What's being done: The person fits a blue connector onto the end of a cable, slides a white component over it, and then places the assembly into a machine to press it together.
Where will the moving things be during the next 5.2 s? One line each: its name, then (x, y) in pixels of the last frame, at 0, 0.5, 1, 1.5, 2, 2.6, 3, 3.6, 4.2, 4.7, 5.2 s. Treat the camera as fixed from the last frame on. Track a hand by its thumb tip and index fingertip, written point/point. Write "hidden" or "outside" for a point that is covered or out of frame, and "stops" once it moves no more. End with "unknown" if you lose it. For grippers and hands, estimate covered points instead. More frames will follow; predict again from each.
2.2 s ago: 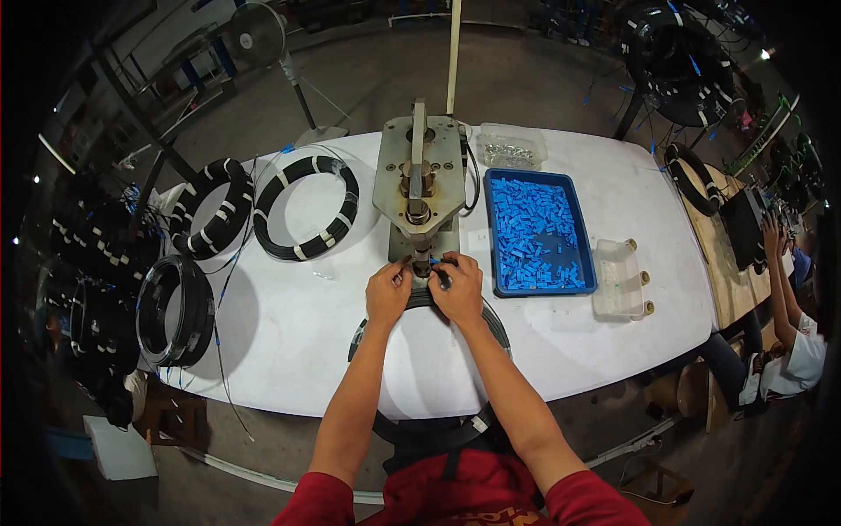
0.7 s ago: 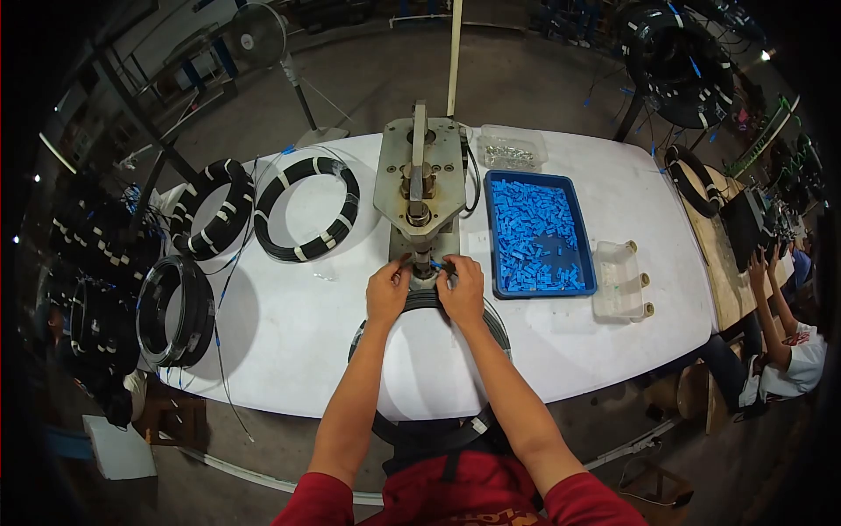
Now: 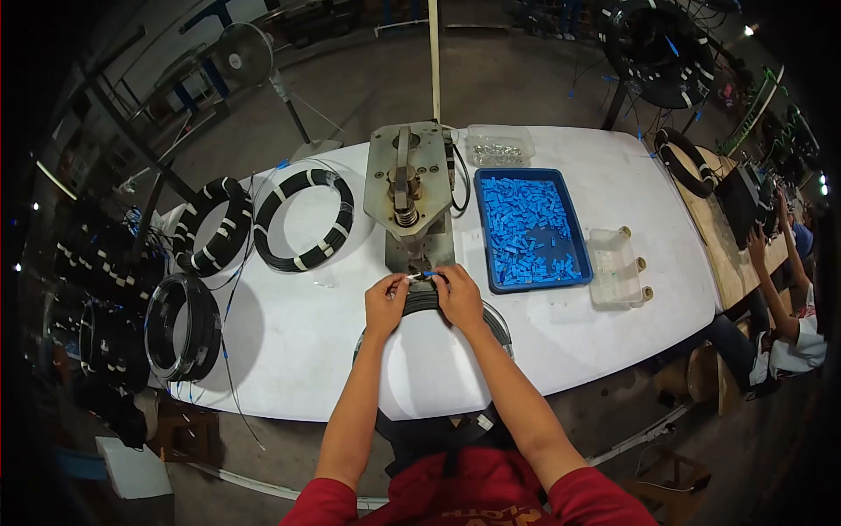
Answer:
coiled black cable: (422, 301) (472, 326) (518, 319) (519, 305) stops
blue and white cable-end connector: (423, 275) (478, 302) (534, 289) (526, 271) (520, 268) (523, 277) stops
left hand: (406, 280)/(406, 277) (458, 307)/(458, 303) (526, 294)/(527, 281) (523, 277)/(525, 265) (520, 276)/(518, 269) (520, 278)/(525, 274) (520, 282)/(526, 278) stops
right hand: (437, 276)/(437, 272) (491, 306)/(492, 301) (541, 301)/(542, 297) (529, 292)/(533, 283) (524, 281)/(532, 271) (538, 275)/(543, 267) (534, 282)/(542, 271) (531, 281)/(543, 269) (528, 280)/(543, 269) (525, 283)/(532, 274) (529, 280)/(540, 273)

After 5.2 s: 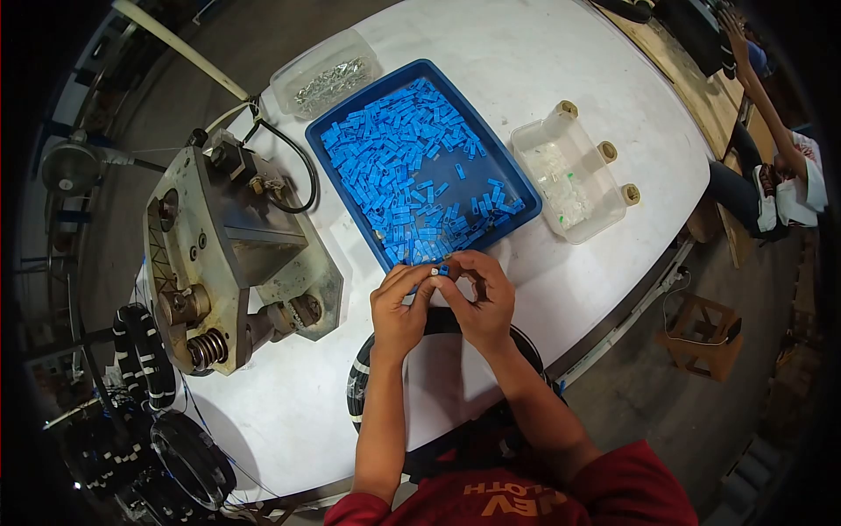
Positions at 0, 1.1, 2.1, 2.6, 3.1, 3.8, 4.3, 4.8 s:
blue connector housing: (443, 271) (438, 272) (436, 276) (434, 279) (433, 285) (439, 278) (452, 269) (441, 275)
right hand: (440, 278)/(452, 259) (439, 284)/(447, 254) (436, 287)/(454, 241) (434, 288)/(452, 241) (433, 289)/(450, 246) (434, 285)/(451, 246) (448, 278)/(460, 259) (437, 281)/(445, 267)

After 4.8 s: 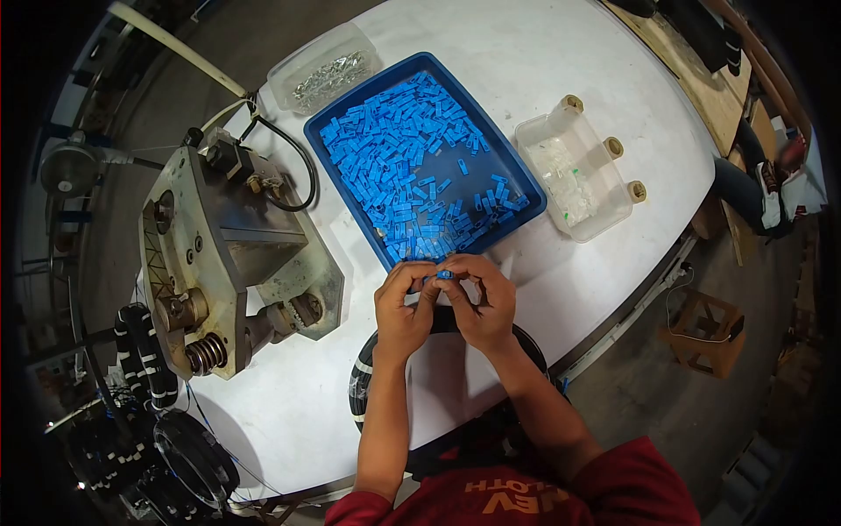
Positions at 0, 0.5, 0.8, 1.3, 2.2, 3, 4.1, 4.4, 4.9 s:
blue connector housing: (444, 275) (445, 268) (449, 268) (447, 266) (448, 271) (446, 275) (422, 268) (416, 265) (413, 267)
left hand: (437, 281)/(434, 274) (434, 288)/(434, 284) (439, 282)/(434, 286) (442, 289)/(440, 287) (441, 285)/(438, 284) (441, 283)/(436, 282) (434, 277)/(428, 278) (430, 276)/(424, 275) (405, 268)/(406, 249)

